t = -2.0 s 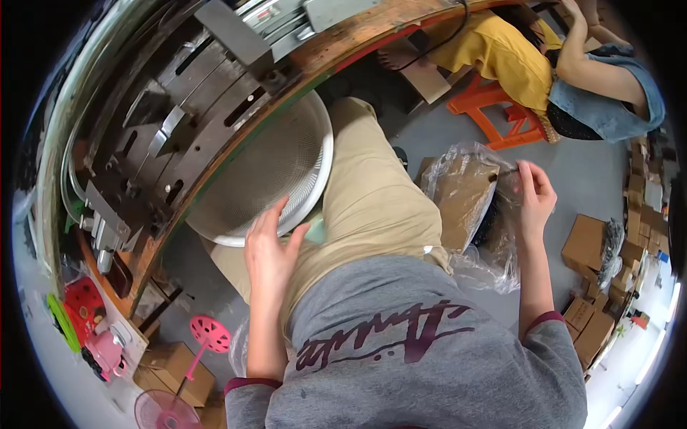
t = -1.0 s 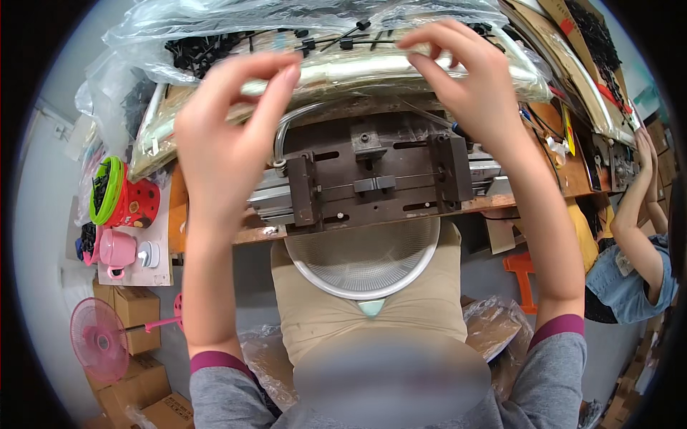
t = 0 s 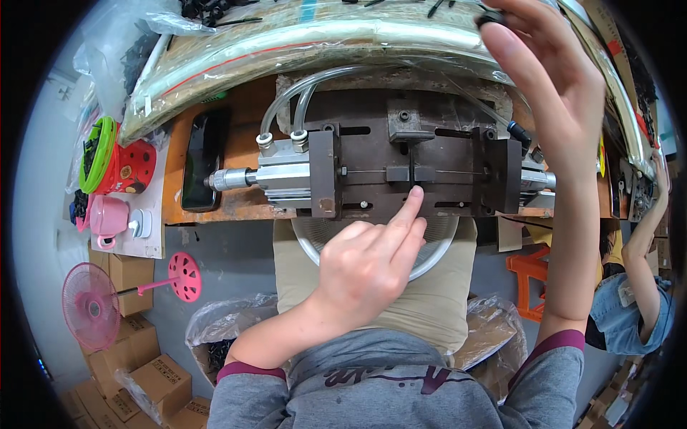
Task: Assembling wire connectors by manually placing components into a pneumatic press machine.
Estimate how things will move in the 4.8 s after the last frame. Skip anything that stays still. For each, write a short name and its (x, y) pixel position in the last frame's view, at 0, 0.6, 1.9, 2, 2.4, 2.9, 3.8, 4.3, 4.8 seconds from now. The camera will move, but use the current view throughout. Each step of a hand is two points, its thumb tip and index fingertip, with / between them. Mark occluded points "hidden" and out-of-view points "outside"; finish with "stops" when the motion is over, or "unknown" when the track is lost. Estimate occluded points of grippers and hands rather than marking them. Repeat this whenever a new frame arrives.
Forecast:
black connector pin: (412, 177) (413, 168) (392, 227) stops
black connector pin: (489, 19) (494, 143) (412, 173) (413, 168) (412, 166) hidden hidden hidden (385, 222)
black connector pin: hidden hidden hidden hidden (399, 6) (407, 59) (412, 167) (419, 227) (419, 227)
black connector pin: hidden hidden hidden hidden hidden hidden hidden (448, 10) (463, 59)
black connector pin: hidden hidden hidden hidden hidden hidden hidden (361, 4) (346, 3)
left hand: (412, 242)/(413, 224) (412, 235)/(414, 216) (348, 4)/outside (353, 5)/outside (369, 6)/outside (388, 153)/(405, 102) (408, 234)/(413, 215) (423, 184)/(422, 134) (331, 17)/(325, 8)
right hand: (485, 36)/outside (487, 211)/(498, 169) (415, 243)/(418, 225) (419, 238)/(417, 216) (422, 239)/(418, 219) (477, 6)/outside (451, 17)/(439, 13) (473, 11)/outside (478, 100)/(466, 61)

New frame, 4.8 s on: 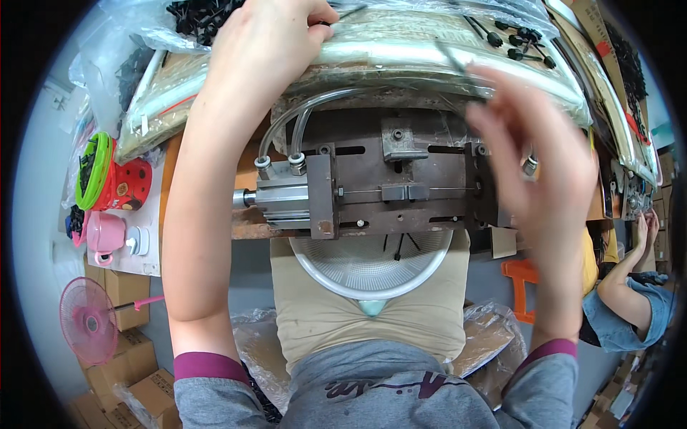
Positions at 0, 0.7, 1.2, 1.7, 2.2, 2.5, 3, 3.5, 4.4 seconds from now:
black connector pin: (464, 77) (409, 185) (409, 183) (415, 238) hidden hidden hidden hidden hidden
black connector pin: (343, 16) (374, 160) (387, 199) (407, 192) (403, 183) (404, 182) (404, 181) (417, 234) hidden
bunch of black connector pins: (526, 43) (526, 43) (526, 43) (526, 43) (472, 28) (454, 23) (459, 14) (507, 28) (553, 54)
left hand: (329, 31)/(322, 21) (380, 240)/(369, 191) (390, 279)/(386, 238) (397, 268)/(405, 246) (405, 252)/(408, 234) (406, 250)/(408, 234) (404, 250)/(408, 233) (422, 295)/(427, 254) (421, 228)/(442, 210)
right hand: (477, 119)/(467, 80) (410, 244)/(411, 216) (412, 250)/(406, 213) (564, 62)/(562, 41) (504, 38)/(486, 20) (478, 34)/(465, 15) (469, 28)/(459, 11) (500, 40)/(490, 14) (516, 37)/(524, 22)

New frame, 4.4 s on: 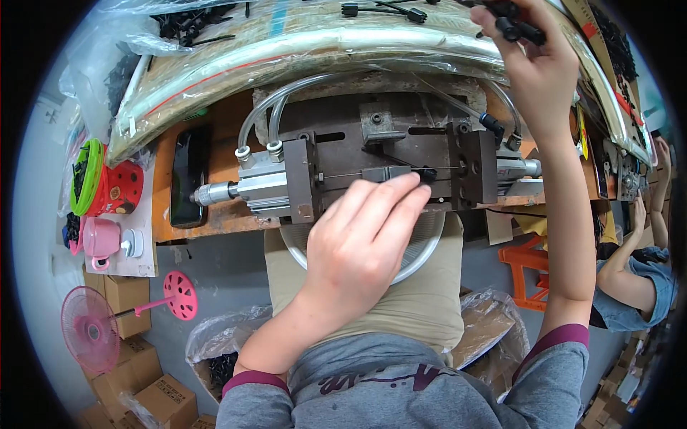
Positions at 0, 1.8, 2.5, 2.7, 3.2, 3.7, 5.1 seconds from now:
bunch of black connector pins: (513, 24) (512, 171) (484, 212) (485, 227) (513, 198) (473, 212) hidden
black connector pin: (413, 168) (385, 174) (385, 172) (385, 186) hidden hidden hidden
black connector pin: hidden hidden (434, 221) (396, 272) (389, 177) (388, 175) hidden
left hand: (400, 208)/(418, 188) (388, 240)/(392, 215) (404, 244)/(400, 214) (413, 300)/(413, 252) (390, 243)/(391, 220) (408, 250)/(407, 219) (373, 214)/(419, 201)
right hand: (478, 13)/outside (539, 186)/(545, 152) (526, 199)/(512, 181) (514, 206)/(499, 189) (509, 207)/(517, 194) (464, 231)/(466, 211) (425, 242)/(422, 206)

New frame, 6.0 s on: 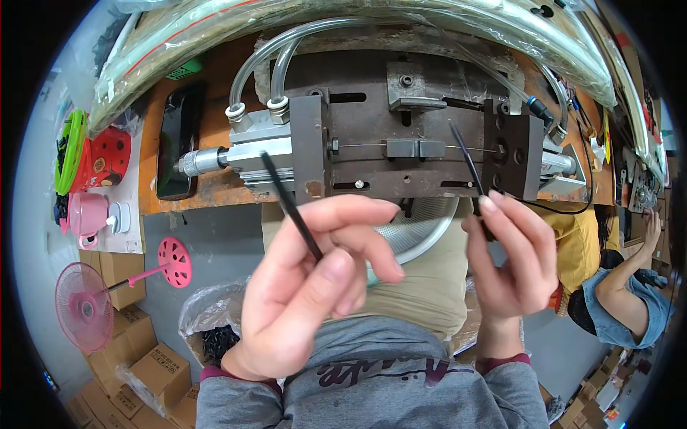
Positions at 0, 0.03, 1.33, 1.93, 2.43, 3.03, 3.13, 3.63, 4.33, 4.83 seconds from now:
black connector pin: (297, 217) (306, 221) (399, 163) (419, 144) (419, 196) hidden hidden hidden hidden hidden
black connector pin: (472, 177) (469, 175) (418, 169) hidden hidden hidden hidden hidden hidden hidden
black connector pin: (542, 11) (542, 11) (542, 11) (559, 15) (435, 174) (414, 143) (417, 150) hidden hidden hidden
black connector pin: hidden hidden hidden hidden hidden hidden hidden (400, 4) (393, 67) (380, 154)
black connector pin: hidden hidden hidden hidden hidden outside outside outside (491, 61) (412, 148)
left hand: (350, 256)/(376, 202) (361, 267)/(376, 198) (392, 244)/(400, 211) (411, 219)/(419, 199) (406, 272)/(413, 246) outside outside outside (382, 144)/(392, 84) (379, 246)/(383, 205)
right hand: (462, 228)/(476, 206) (459, 220)/(471, 199) (551, 28)/(559, 1) (569, 54)/(568, 35) (441, 228)/(442, 203) (417, 222)/(418, 202) (418, 222)/(425, 198) outside (477, 131)/(486, 79) (424, 230)/(422, 200)

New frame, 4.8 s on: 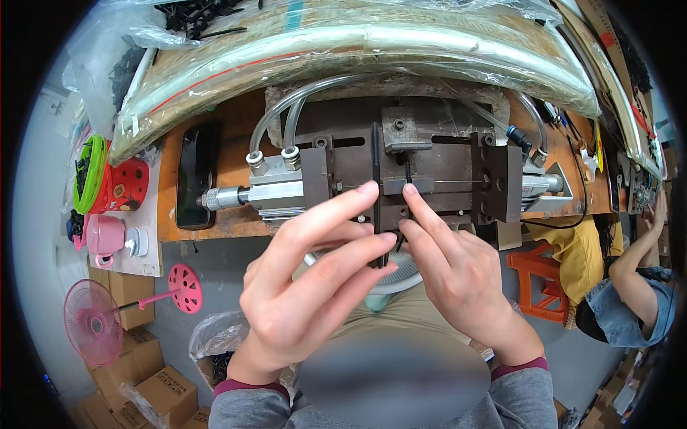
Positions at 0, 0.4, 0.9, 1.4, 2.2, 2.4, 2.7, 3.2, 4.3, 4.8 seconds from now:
black connector pin: (377, 193) (382, 226) (411, 182) (406, 177) hidden hidden hidden hidden hidden hidden
large clear plastic bag: (134, 27) (134, 27) (134, 27) (134, 27) hidden hidden hidden hidden outside outside
left hand: (379, 270)/(379, 235) (380, 290)/(379, 263) (404, 254)/(410, 233) (402, 250)/(408, 227) unknown
right hand: (421, 255)/(417, 229) (418, 251)/(416, 226) (465, 248)/(471, 233) (461, 6)/outside unknown

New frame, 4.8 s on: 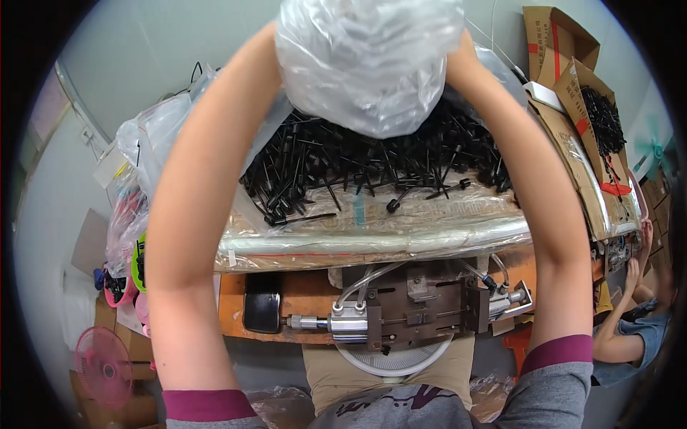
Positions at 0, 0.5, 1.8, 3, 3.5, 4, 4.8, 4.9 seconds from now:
large clear plastic bag: (367, 64) (360, 58) (259, 207) stops
black connector pin: hidden hidden hidden (437, 123) (430, 177) (451, 255) (420, 308) (421, 307)
black connector pin: hidden hidden hidden hidden hidden hidden (453, 194) (467, 197)
left hand: (352, 20)/(350, 14) outside unknown
right hand: (400, 55)/(397, 16) (420, 46)/(408, 20) outside (441, 156)/(427, 131) (433, 181)/(432, 168) (447, 280)/(442, 274) (448, 196)/(449, 191) (456, 193)/(458, 190)

